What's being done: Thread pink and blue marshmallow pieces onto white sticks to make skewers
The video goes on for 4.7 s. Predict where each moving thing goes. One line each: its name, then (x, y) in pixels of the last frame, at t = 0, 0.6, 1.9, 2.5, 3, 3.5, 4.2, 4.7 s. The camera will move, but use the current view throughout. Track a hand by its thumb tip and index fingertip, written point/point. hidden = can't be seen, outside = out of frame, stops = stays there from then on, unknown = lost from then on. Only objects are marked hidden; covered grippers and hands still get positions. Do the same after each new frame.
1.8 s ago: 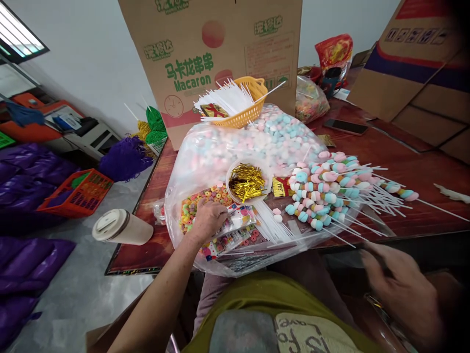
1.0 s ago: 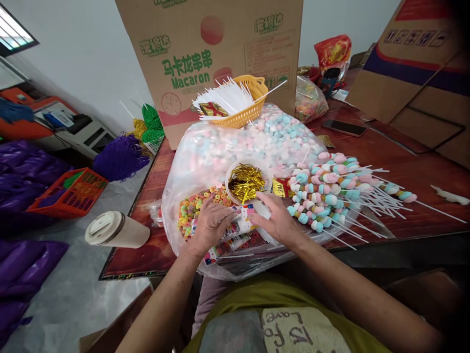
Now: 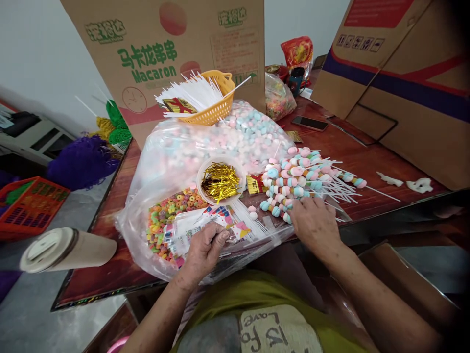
pastel marshmallow skewer: (283, 213) (275, 213) (266, 234) (267, 242) (263, 240) (266, 246) (253, 241) (244, 230)
clear printed candy wrapper: (234, 233) (224, 231) (227, 237) (228, 245) (225, 262) (225, 277) (227, 256) (227, 247)
left hand: (227, 235)/(226, 243) (212, 234)/(216, 237) (219, 234)/(221, 236) (228, 236)/(229, 237) (252, 263)/(241, 253) (271, 280)/(267, 247) (244, 270)/(240, 257) (248, 257)/(244, 241)
right hand: (289, 212)/(291, 217) (299, 225)/(288, 221) (305, 243)/(285, 231) (302, 246)/(281, 240) (297, 242)/(282, 243) unknown

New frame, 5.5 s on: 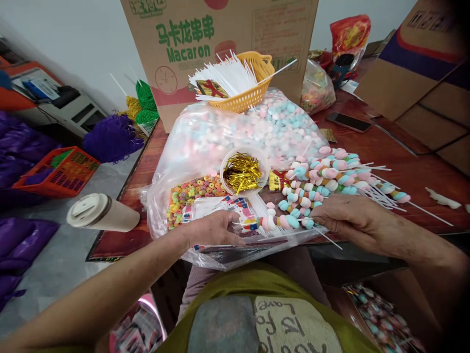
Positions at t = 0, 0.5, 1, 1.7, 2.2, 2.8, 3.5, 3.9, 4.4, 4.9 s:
pastel marshmallow skewer: (281, 223) (279, 226) (277, 227) (278, 221) (277, 219) (274, 228) (278, 223) (274, 220) (267, 228) (269, 217)
clear printed candy wrapper: (244, 227) (247, 230) (249, 228) (250, 225) (251, 224) (254, 241) (250, 235) (250, 230) (249, 242) (250, 223)
left hand: (250, 252)/(238, 241) (255, 254)/(247, 233) (259, 250)/(259, 229) (253, 231)/(246, 220) (254, 225)/(245, 220) (284, 261)/(282, 236) (247, 261)/(243, 250) (255, 258)/(252, 244) (276, 259)/(266, 243) (250, 232)/(248, 222)
right hand: (319, 222)/(312, 226) (329, 223)/(311, 224) (326, 230)/(312, 230) (323, 226)/(316, 227) unknown

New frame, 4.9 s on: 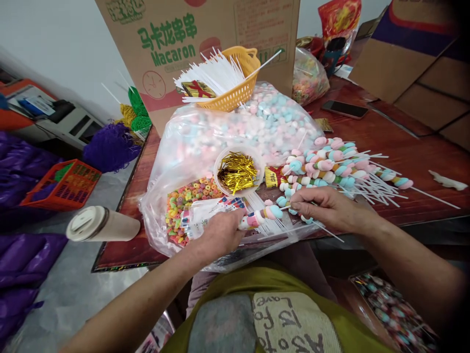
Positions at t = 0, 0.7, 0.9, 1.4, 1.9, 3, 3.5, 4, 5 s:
pastel marshmallow skewer: (264, 216) (271, 224) (269, 227) (267, 227) (270, 232) (269, 220) (264, 224) (261, 224) (257, 223)
clear printed candy wrapper: (247, 223) (252, 238) (251, 234) (256, 229) (258, 236) (255, 220) (258, 225) (255, 224) (252, 223)
left hand: (247, 232)/(245, 221) (261, 282)/(254, 259) (264, 269)/(255, 252) (271, 240)/(261, 236) (272, 262)/(267, 231) (261, 243)/(257, 229) (270, 239)/(261, 225) (257, 243)/(251, 236) (253, 224)/(241, 222)
right hand: (295, 206)/(296, 215) (309, 214)/(296, 218) (300, 217)/(295, 223) (296, 226)/(299, 235) (300, 227)/(299, 236) (312, 223)/(310, 229) (286, 225)/(287, 233) (294, 224)/(291, 232) (287, 223)/(288, 231)

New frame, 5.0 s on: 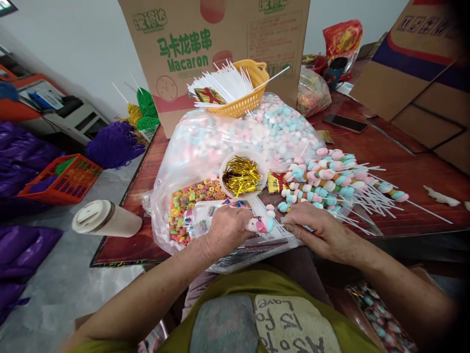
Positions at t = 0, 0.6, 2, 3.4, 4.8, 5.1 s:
pastel marshmallow skewer: (261, 225) (257, 223) (241, 244) (227, 222) (242, 279) (239, 296)
clear printed candy wrapper: (256, 225) (257, 223) (239, 246) (226, 225) (241, 282) (238, 301)
gold twist tie: hidden hidden hidden (241, 174) (248, 246) (251, 254)
left hand: (256, 227)/(245, 223) (257, 220)/(250, 218) (256, 232)/(259, 251) (230, 200)/(231, 208) (257, 261)/(253, 266) (252, 274)/(257, 259)
right hand: (290, 226)/(291, 234) (279, 226)/(284, 238) (250, 224)/(253, 235) (242, 177)/(242, 185) (256, 259)/(258, 269) (250, 266)/(256, 270)

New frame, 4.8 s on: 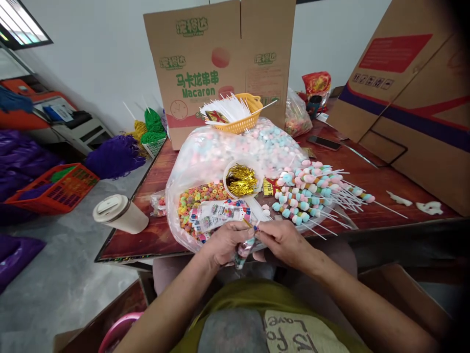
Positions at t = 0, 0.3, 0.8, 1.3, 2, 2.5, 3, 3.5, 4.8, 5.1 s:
pastel marshmallow skewer: (245, 249) (243, 256) (237, 241) (228, 225) (249, 276) hidden hidden hidden hidden hidden
clear printed candy wrapper: (244, 251) (243, 259) (236, 244) (227, 225) (247, 275) hidden hidden hidden hidden hidden
gold twist tie: (249, 225) (252, 226) (244, 215) hidden hidden hidden hidden hidden hidden hidden
clear printed candy wrapper: hidden hidden hidden hidden hidden hidden hidden (235, 211) (248, 216) (259, 220)
left hand: (257, 231)/(253, 241) (253, 233)/(256, 232) (247, 215)/(245, 219) (215, 210)/(228, 219) (254, 280)/(245, 288) (278, 266)/(271, 269) (263, 246)/(261, 241) (231, 219)/(229, 211) (253, 226)/(247, 227) (266, 228)/(261, 229)
right hand: (255, 233)/(257, 244) (251, 233)/(256, 240) (249, 221)/(249, 229) (239, 222)/(245, 234) (254, 274)/(262, 279) (276, 277)/(278, 282) unknown

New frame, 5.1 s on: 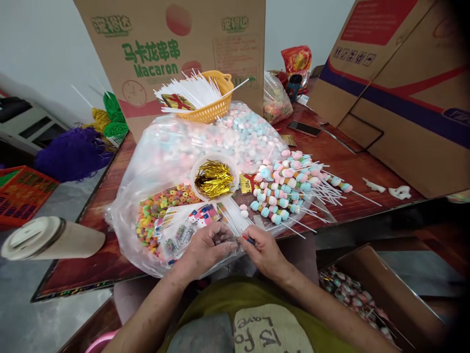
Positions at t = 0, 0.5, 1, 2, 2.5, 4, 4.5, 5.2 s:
clear printed candy wrapper: (231, 230) (226, 237) (217, 240) (227, 244) (237, 235) (222, 243) (216, 260) (219, 247)
pastel marshmallow skewer: hidden (271, 213) (259, 232) (242, 238) (244, 232) (236, 237) (234, 250) (236, 242)
left hand: (237, 242)/(233, 242) (218, 232)/(221, 238) (207, 229)/(211, 235) (240, 270)/(231, 250) (241, 252)/(241, 222) (231, 267)/(225, 248) (210, 310)/(215, 275) (220, 241)/(223, 232)
right hand: (238, 237)/(244, 247) (289, 222)/(286, 226) (294, 241)/(279, 236) (265, 230)/(261, 236) (260, 234)/(258, 242) (264, 231)/(253, 231) (262, 242)/(249, 243) (256, 246)/(255, 251)

